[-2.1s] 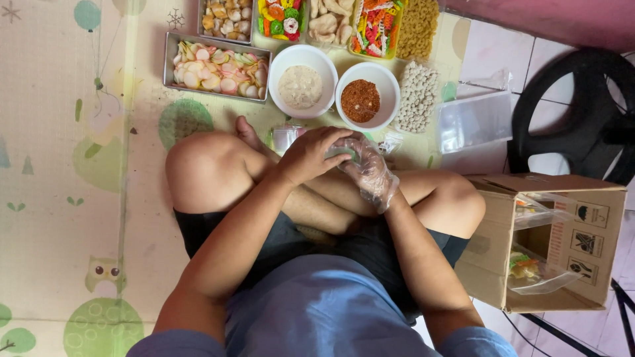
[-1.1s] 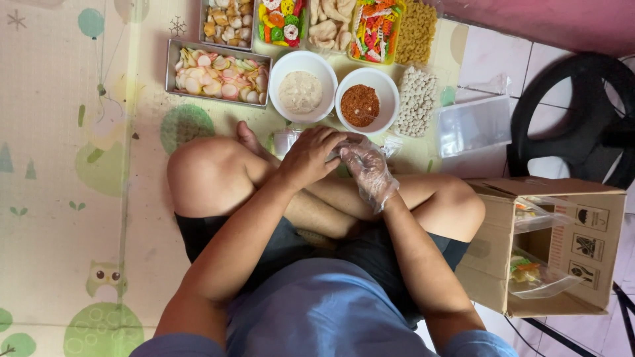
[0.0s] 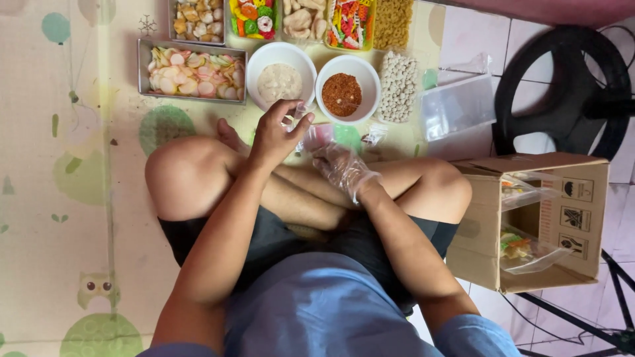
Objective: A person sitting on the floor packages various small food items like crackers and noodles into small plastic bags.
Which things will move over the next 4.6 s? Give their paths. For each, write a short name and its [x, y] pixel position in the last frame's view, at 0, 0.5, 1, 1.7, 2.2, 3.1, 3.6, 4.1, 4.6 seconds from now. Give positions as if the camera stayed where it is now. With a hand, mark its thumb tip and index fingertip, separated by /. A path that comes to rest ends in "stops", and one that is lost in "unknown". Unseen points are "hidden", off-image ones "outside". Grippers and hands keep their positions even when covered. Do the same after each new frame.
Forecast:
small clear plastic bag: [296, 121] [317, 110] [365, 101] [393, 90] [394, 91] [402, 90] stops
left hand: [313, 116]/[303, 103] [330, 115]/[323, 97] [382, 107]/[378, 89] [399, 99]/[402, 74] [400, 98]/[401, 75] [407, 98]/[407, 78] [413, 99]/[411, 81] stops
right hand: [316, 160]/[311, 154] [412, 103]/[412, 94] [418, 53]/[437, 61] [395, 84]/[411, 71] [402, 99]/[401, 79] [418, 79]/[423, 73] [415, 85]/[421, 78] [416, 88]/[422, 83] [414, 90]/[416, 82]

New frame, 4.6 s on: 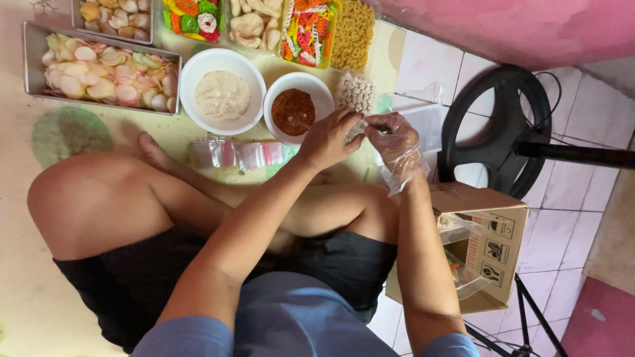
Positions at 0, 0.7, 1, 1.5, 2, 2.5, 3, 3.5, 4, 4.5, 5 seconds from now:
small clear plastic bag: [355, 128] [342, 115] [341, 100] [332, 102] [337, 103] [348, 110] [359, 113] [370, 115] stops
left hand: [362, 136]/[361, 120] [344, 124]/[347, 105] [346, 106]/[349, 84] [337, 110]/[339, 90] [343, 114]/[345, 91] [353, 118]/[358, 96] [362, 123]/[368, 102] [373, 123]/[378, 106] stops
right hand: [366, 127]/[369, 119] [369, 103]/[374, 100] [360, 122]/[363, 116] [361, 123]/[360, 120] [345, 130]/[351, 116] [353, 120]/[355, 115] [380, 106]/[378, 107] [384, 108]/[384, 103] [379, 111]/[375, 105] [380, 110]/[375, 112] [382, 112]/[376, 112]

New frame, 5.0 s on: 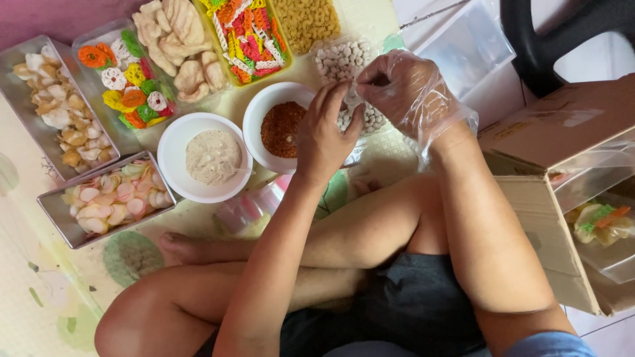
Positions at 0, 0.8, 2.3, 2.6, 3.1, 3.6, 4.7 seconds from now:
small clear plastic bag: [349, 102] [348, 103] [350, 97] [351, 97] [351, 98] [349, 97] [303, 91]
left hand: [361, 106]/[351, 83] [360, 106]/[349, 86] [358, 107]/[347, 85] [360, 107]/[349, 87] [360, 106]/[350, 86] [359, 106]/[347, 83] [300, 94]/[295, 73]
right hand: [363, 88]/[357, 92] [360, 85]/[361, 89] [367, 71]/[364, 75] [364, 72]/[360, 78] [358, 73]/[357, 85] [362, 64]/[364, 68] [366, 114]/[358, 104]

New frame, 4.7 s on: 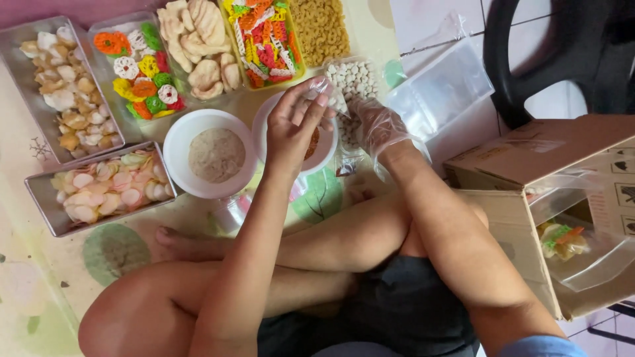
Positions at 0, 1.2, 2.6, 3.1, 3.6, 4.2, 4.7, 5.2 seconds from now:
small clear plastic bag: [325, 97] [355, 117] [341, 104] [327, 98] [335, 105] [338, 105] [330, 100] [336, 104]
left hand: [324, 99]/[318, 81] [360, 124]/[356, 102] [351, 110]/[340, 86] [339, 103]/[329, 79] [346, 112]/[336, 88] [349, 111]/[340, 86] [342, 105]/[332, 83] [348, 111]/[339, 86]
right hand: [364, 129]/[357, 119] [369, 122]/[376, 109] [387, 89]/[381, 87] [368, 120]/[360, 122] [363, 97]/[366, 89] [381, 89]/[378, 88] [359, 117]/[351, 108] [352, 120]/[352, 113]

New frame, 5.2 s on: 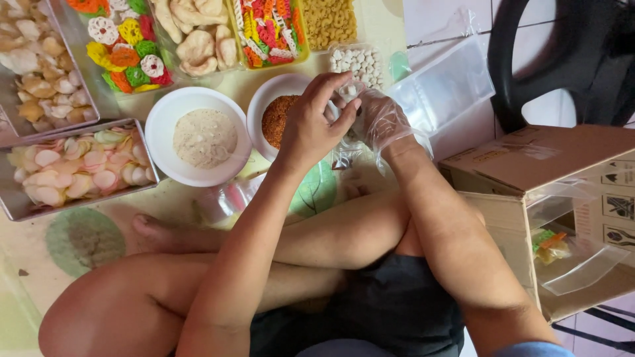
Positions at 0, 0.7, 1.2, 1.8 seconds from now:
small clear plastic bag: [344, 94] [346, 99] [350, 102] [352, 105]
left hand: [357, 102]/[349, 75] [356, 108]/[351, 81] [358, 109]/[355, 84] [363, 113]/[359, 93]
right hand: [354, 112]/[354, 104] [348, 109]/[352, 107] [380, 94]/[385, 85] [366, 104]/[365, 95]

